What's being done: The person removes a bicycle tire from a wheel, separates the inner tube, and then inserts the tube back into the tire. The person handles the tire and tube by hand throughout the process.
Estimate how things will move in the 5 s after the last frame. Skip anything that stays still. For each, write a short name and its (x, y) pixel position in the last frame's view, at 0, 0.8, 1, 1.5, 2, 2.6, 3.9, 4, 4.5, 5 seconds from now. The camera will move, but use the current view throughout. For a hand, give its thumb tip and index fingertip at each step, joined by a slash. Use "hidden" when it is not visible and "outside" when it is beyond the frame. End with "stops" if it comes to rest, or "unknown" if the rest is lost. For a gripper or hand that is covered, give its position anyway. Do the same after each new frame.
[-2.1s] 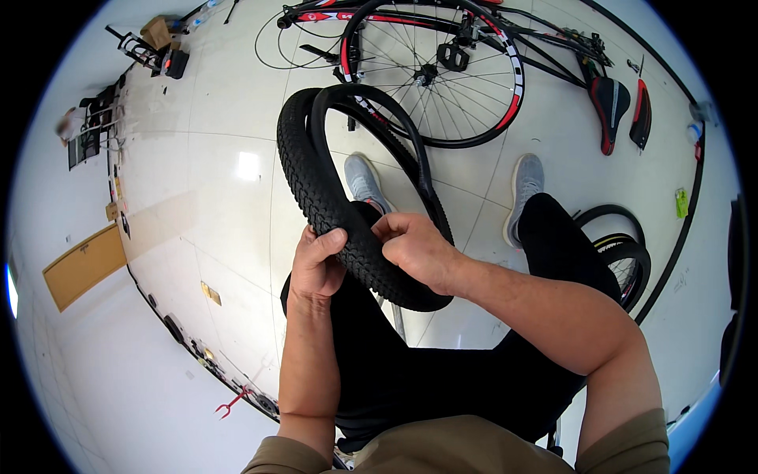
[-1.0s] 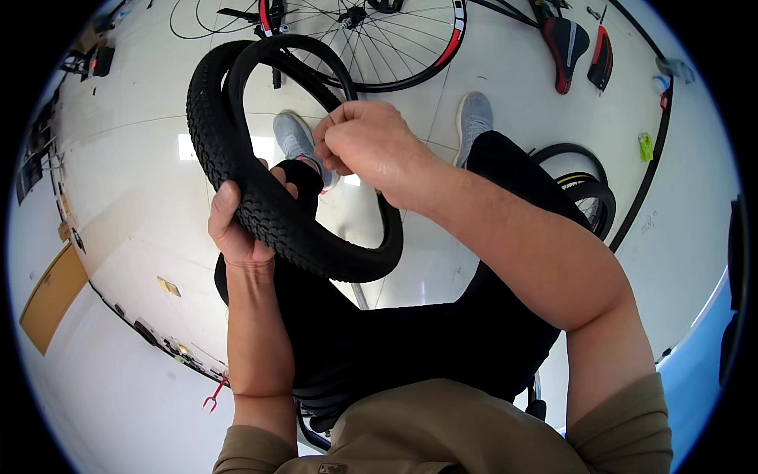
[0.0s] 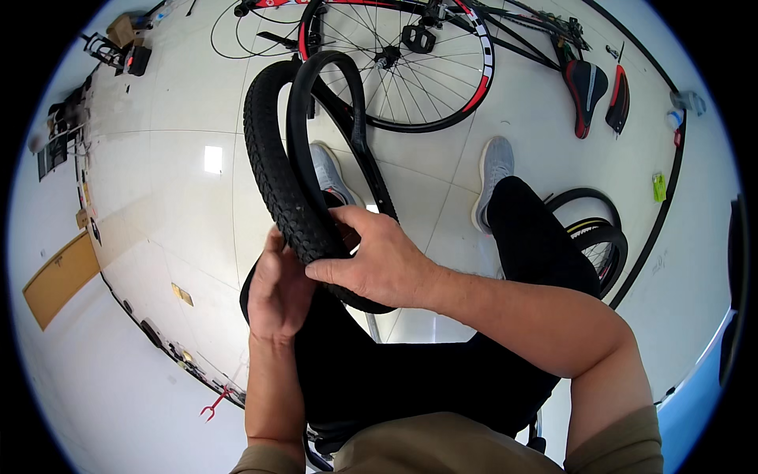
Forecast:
black knobby bicycle tire: (288, 199) (273, 200) (275, 192) (273, 187) (278, 190) (279, 192) (287, 201) (287, 202) (288, 202) (246, 195)
black rubber inner tube: (300, 148) (282, 149) (284, 144) (282, 142) (293, 142) (293, 141) (312, 153) (311, 152) (308, 148) (290, 136)
left hand: (274, 256)/(302, 217) (274, 225)/(294, 197) (270, 218)/(299, 193) (269, 208)/(308, 196) (278, 210)/(300, 192) (278, 217)/(301, 195) (269, 194)/(306, 184) (271, 193)/(304, 180) (272, 207)/(287, 177) (275, 263)/(272, 203)
right hand: (315, 274)/(325, 234) (315, 277)/(323, 245) (316, 275)/(330, 238) (318, 266)/(333, 229) (315, 275)/(338, 230) (321, 282)/(338, 234) (302, 243)/(322, 252) (302, 230)/(321, 246) (319, 203)/(318, 227) (311, 240)/(319, 257)

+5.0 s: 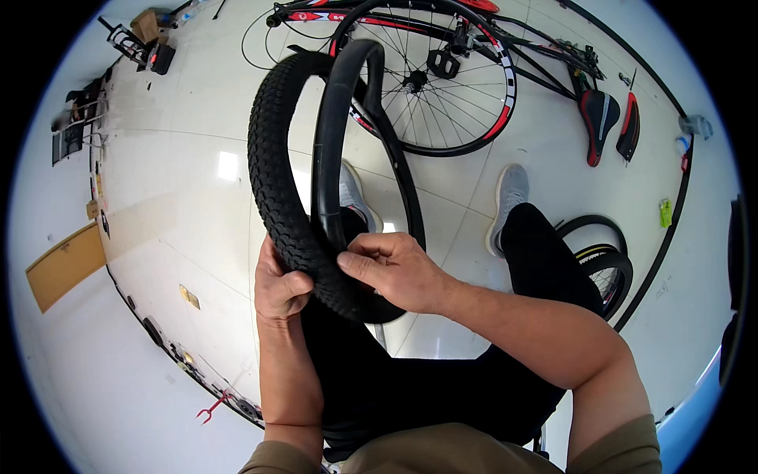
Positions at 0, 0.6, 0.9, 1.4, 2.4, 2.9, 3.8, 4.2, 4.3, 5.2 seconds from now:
black knobby bicycle tire: (282, 207) (295, 231) (297, 212) (305, 206) (302, 204) (301, 204) (308, 208) (317, 207) (321, 214) (381, 244)
black rubber inner tube: (328, 154) (317, 170) (326, 166) (321, 153) (316, 153) (312, 154) (320, 155) (332, 152) (333, 155) (406, 192)
left hand: (310, 276)/(306, 217) (274, 214)/(291, 204) (294, 221)/(303, 205) (299, 212)/(304, 195) (297, 210)/(311, 187) (283, 204)/(297, 188) (279, 194)/(325, 192) (299, 199)/(336, 193) (304, 199)/(340, 190) (387, 269)/(387, 245)
right hand: (343, 256)/(348, 272) (359, 253)/(362, 253) (355, 247)/(352, 240) (351, 242)/(348, 239) (350, 245)/(352, 257) (355, 261)/(353, 256) (362, 255)/(357, 262) (346, 236)/(355, 246) (349, 241)/(357, 248) (434, 271)/(438, 273)

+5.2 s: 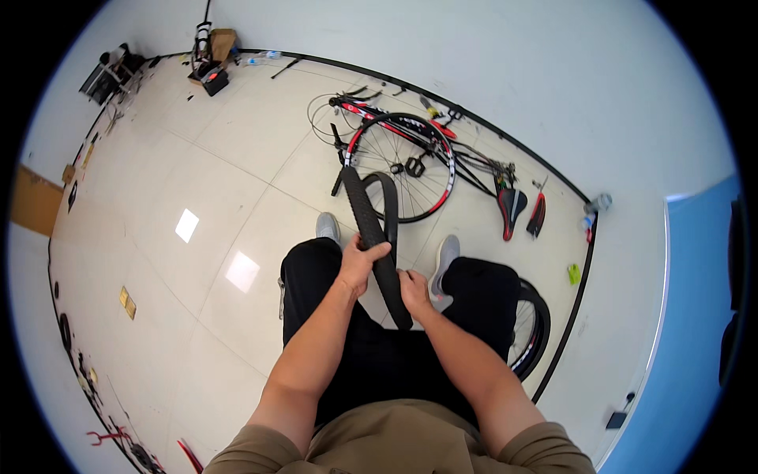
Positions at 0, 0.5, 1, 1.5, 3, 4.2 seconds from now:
black knobby bicycle tire: (372, 237) (357, 253) (346, 234) (351, 242) (352, 235) (370, 235)
black rubber inner tube: (391, 213) (377, 229) (378, 219) (379, 221) (375, 217) (397, 218)
left hand: (381, 236)/(378, 233) (361, 234)/(357, 229) (359, 249)/(357, 234) (362, 258)/(365, 248) (378, 262)/(369, 254) (391, 270)/(384, 257)
right hand: (399, 269)/(400, 279) (386, 274)/(382, 274) (379, 273)/(378, 269) (380, 263)/(379, 262) (389, 272)/(376, 268) (393, 242)/(385, 246)

